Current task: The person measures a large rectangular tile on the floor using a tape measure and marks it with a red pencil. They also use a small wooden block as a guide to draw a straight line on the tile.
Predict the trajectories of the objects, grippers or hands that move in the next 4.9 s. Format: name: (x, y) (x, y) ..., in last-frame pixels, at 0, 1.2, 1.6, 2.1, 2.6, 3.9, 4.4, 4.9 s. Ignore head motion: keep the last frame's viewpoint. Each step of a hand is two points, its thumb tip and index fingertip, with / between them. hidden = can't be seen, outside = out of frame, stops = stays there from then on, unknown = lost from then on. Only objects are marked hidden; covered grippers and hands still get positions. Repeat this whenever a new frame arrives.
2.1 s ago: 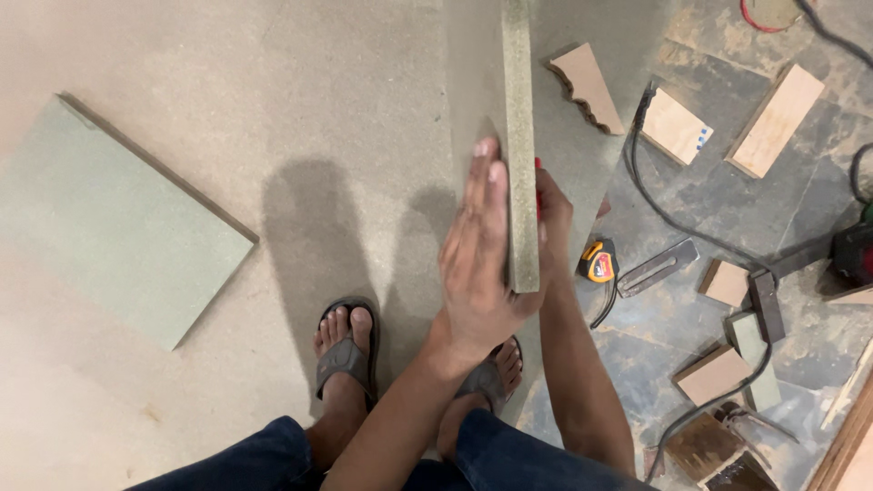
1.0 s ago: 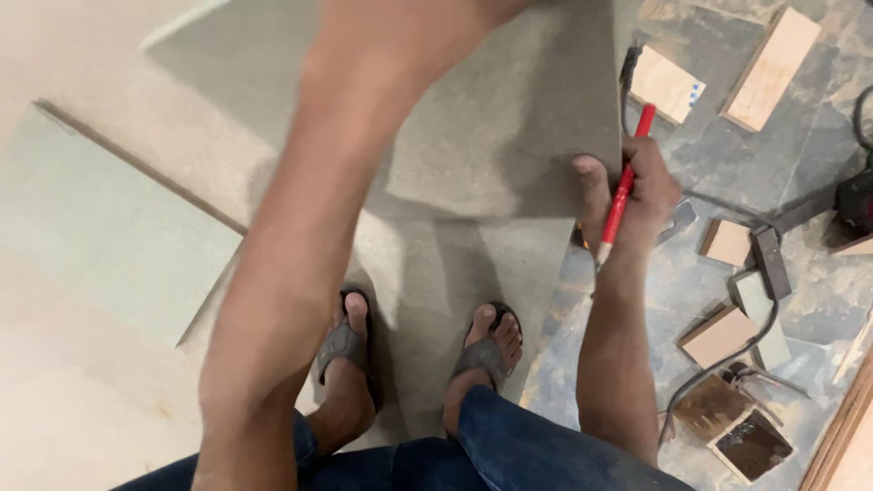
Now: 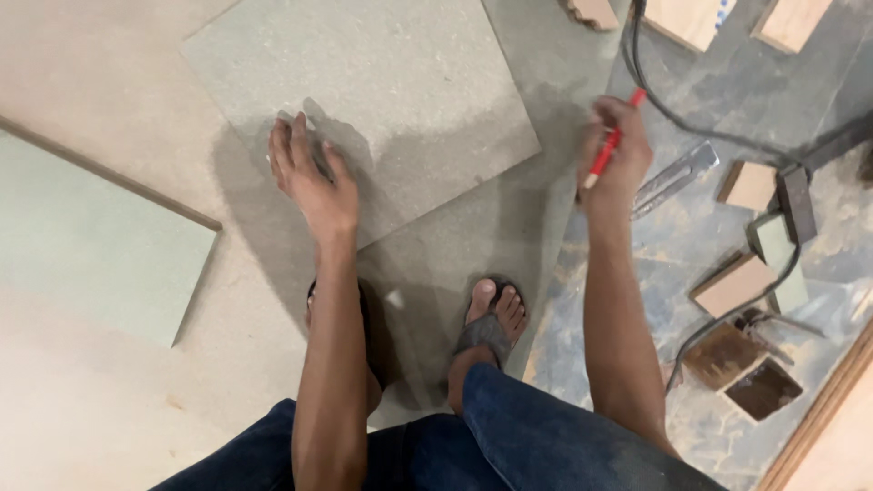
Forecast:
red pencil: (611, 140) (617, 272) (573, 264) (561, 261) (649, 121) hidden (595, 36) (632, 167)
yellow and black tape measure: (587, 191) (602, 266) (555, 264) (547, 257) (608, 131) hidden (546, 66) (604, 152)
left hand: (326, 145)/(300, 114) outside/(389, 3) (457, 36)/(440, 68) (457, 39)/(434, 61) (399, 116)/(416, 135) (375, 139)/(403, 151) (371, 133)/(396, 141) (474, 154)/(459, 130)
right hand: (599, 122)/(604, 104) (590, 255)/(589, 240) (556, 250)/(551, 238) (550, 246)/(546, 234) (600, 119)/(633, 105) unknown

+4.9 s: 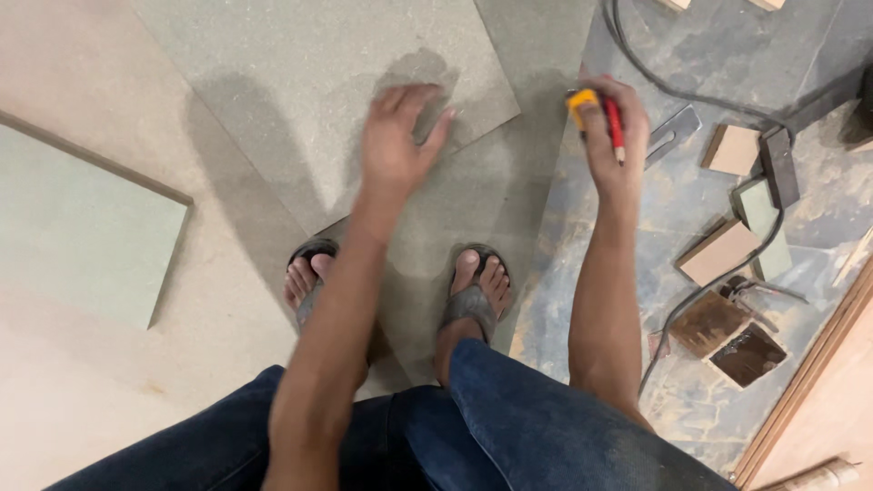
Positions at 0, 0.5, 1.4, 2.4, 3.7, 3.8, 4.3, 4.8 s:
red pencil: (614, 125) (609, 147) (502, 92) (497, 91) (495, 91) (497, 91) (498, 92) (535, 102)
yellow and black tape measure: (585, 108) (575, 157) stops
left hand: (453, 116)/(437, 92) (436, 172)/(433, 83) (435, 170)/(431, 83) (423, 127)/(417, 65) (419, 120)/(402, 62) (419, 121)/(403, 62) (419, 134)/(400, 67) (422, 131)/(399, 72)
right hand: (583, 101)/(585, 80) (589, 114)/(623, 97) (497, 53)/(496, 29) (484, 76)/(494, 41) (481, 75)/(490, 43) (481, 74)/(490, 41) (479, 71)/(492, 28) (557, 63)/(566, 37)

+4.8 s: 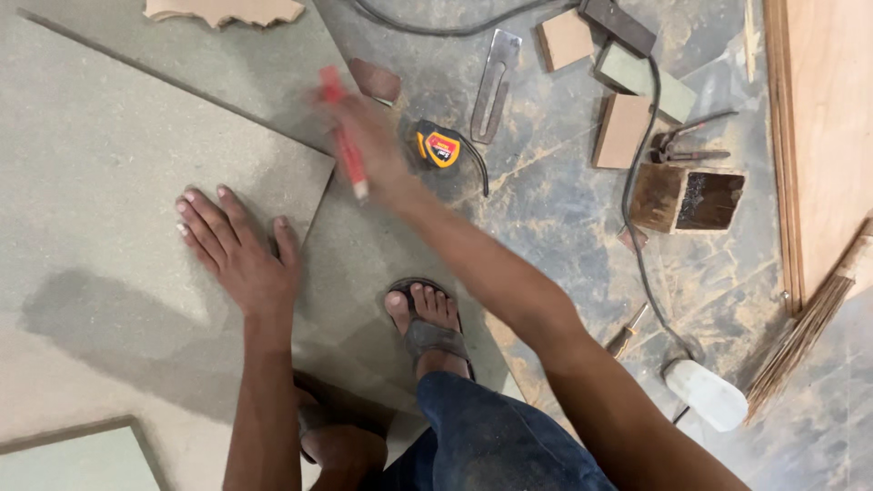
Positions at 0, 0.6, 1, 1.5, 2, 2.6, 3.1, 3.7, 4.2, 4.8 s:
red pencil: (344, 134) (633, 132) (601, 137) (478, 133) (577, 49) (422, 133) (342, 153) (338, 134) (331, 133) (316, 156)
longer brown wooden block: (622, 131) (626, 115) (606, 110) (362, 165) (337, 199) (277, 182) (252, 156) (250, 163) (227, 144) (202, 188)
small square wooden block: (565, 38) (565, 38) (565, 38) (565, 38) (559, 42) (369, 107) (284, 164) (270, 152) (263, 145) (216, 173)
left hand: (281, 216)/(219, 186) (275, 218)/(217, 191) (292, 206)/(257, 171) (392, 168)/(374, 132) (319, 179)/(344, 157) (269, 176)/(293, 148) (277, 148)/(256, 102) (252, 130)/(242, 90) (257, 135)/(234, 100) (180, 169)/(210, 128)
right hand: (331, 91)/(324, 62) (591, 100)/(670, 82) (575, 106)/(603, 97) (452, 115)/(448, 94) (531, 39)/(590, 8) (387, 146)/(388, 107) (312, 181)/(311, 139) (301, 168)/(316, 122) (306, 161)/(300, 116) (245, 226)/(118, 313)

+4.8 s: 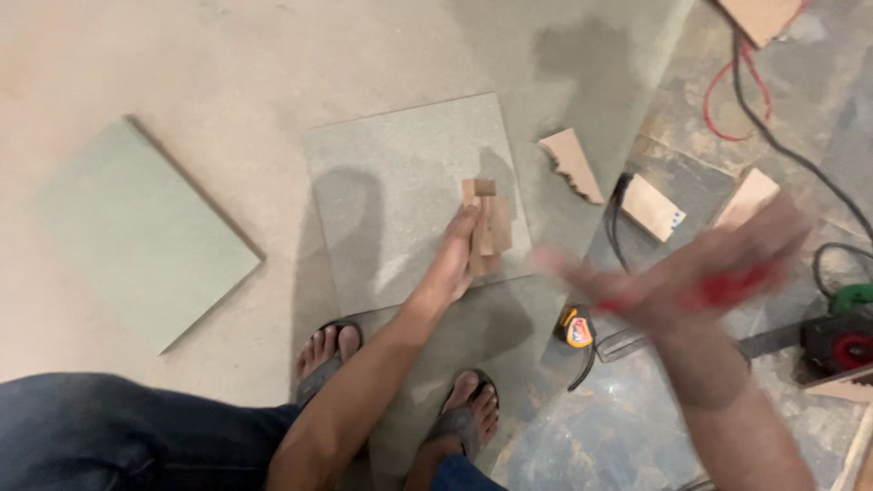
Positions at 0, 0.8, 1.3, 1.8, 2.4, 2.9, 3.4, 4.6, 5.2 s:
red pencil: (723, 286) (581, 251) (534, 240) (530, 243) (522, 241) (518, 243) (521, 244) (554, 222) (387, 163)
longer brown wooden block: (477, 221) (491, 219) (488, 225) (486, 228) (478, 227) (477, 227) (478, 226) (407, 201) (395, 214)
small square wooden block: (496, 224) (507, 224) (499, 229) (497, 227) (490, 229) (488, 229) (486, 231) (484, 183) (386, 245)
left hand: (475, 204)/(491, 201) (493, 200)/(503, 192) (493, 200)/(511, 195) (495, 204)/(518, 197) (486, 201)/(498, 190) (485, 203)/(498, 193) (487, 208)/(497, 192) (394, 179)/(420, 174) (378, 187)/(414, 185)

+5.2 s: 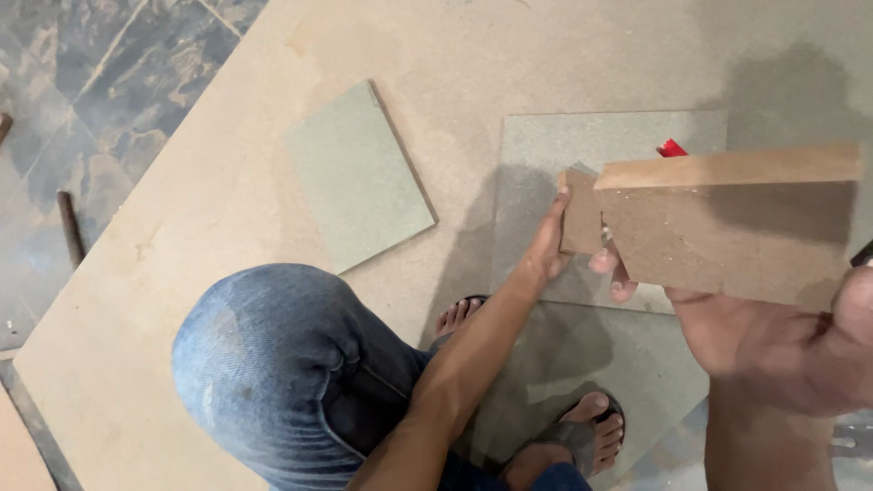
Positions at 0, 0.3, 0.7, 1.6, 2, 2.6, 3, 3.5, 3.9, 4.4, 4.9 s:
large grey-green square tile: (611, 211) (611, 211) (611, 211) (611, 211) (611, 211) (611, 211) (611, 211) (611, 211) (611, 211) (614, 213) (613, 168)
red pencil: (672, 150) (699, 158) (684, 154) (667, 268) (751, 326) outside (786, 398) (811, 235) (788, 250) (761, 268) (730, 234)
yellow and black tape measure: (756, 404) (756, 404) (756, 404) (756, 404) (756, 404) (756, 404) (795, 378) (814, 230) (776, 242) (734, 254) (713, 221)
longer brown wooden block: (581, 213) (582, 214) (582, 214) (635, 226) (759, 281) outside outside hidden hidden hidden hidden
small square wooden block: (730, 225) (756, 254) (771, 248) (654, 239) (769, 298) outside outside hidden hidden hidden hidden
left hand: (568, 183)/(603, 189) (566, 185)/(606, 194) (570, 184)/(603, 191) (632, 214)/(662, 218) (669, 279)/(688, 277) (635, 259)/(649, 259) (641, 266)/(653, 263) (533, 198)/(549, 177) outside (533, 249)/(517, 209) (552, 189)/(530, 158)
right hand: (864, 272)/(730, 167) outside/(736, 188) outside/(726, 196) (632, 257)/(674, 225) (716, 296)/(791, 287) (830, 452)/outside (786, 358)/(833, 363) (771, 235)/(838, 214) unknown

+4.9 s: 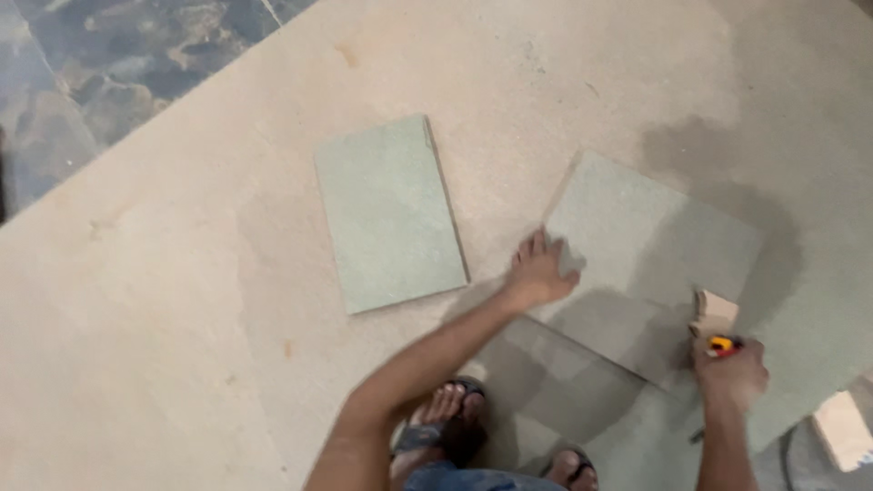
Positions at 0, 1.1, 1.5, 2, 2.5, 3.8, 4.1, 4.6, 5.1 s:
red pencil: (723, 353) (727, 361) (768, 368) (645, 332) (734, 336) (606, 321) (597, 335) (717, 380) (745, 396)
yellow and black tape measure: (722, 345) (723, 356) (755, 363) (632, 319) (572, 306) (579, 304) (582, 325) (687, 372) (721, 383)
left hand: (581, 277)/(560, 237) (573, 337)/(576, 322) (490, 155)/(573, 166) (582, 285)/(595, 282) (579, 281)/(586, 296) (578, 286)/(590, 284) (532, 294)/(538, 294) (504, 263)/(492, 265) (506, 265)/(492, 269)
right hand: (690, 332)/(740, 342) (694, 339)/(733, 342) (729, 348)/(777, 357) (614, 323)/(632, 300) (723, 288)/(706, 300) (584, 300)/(594, 291) (570, 321)/(586, 308) (675, 352)/(715, 352) (715, 357)/(754, 365)

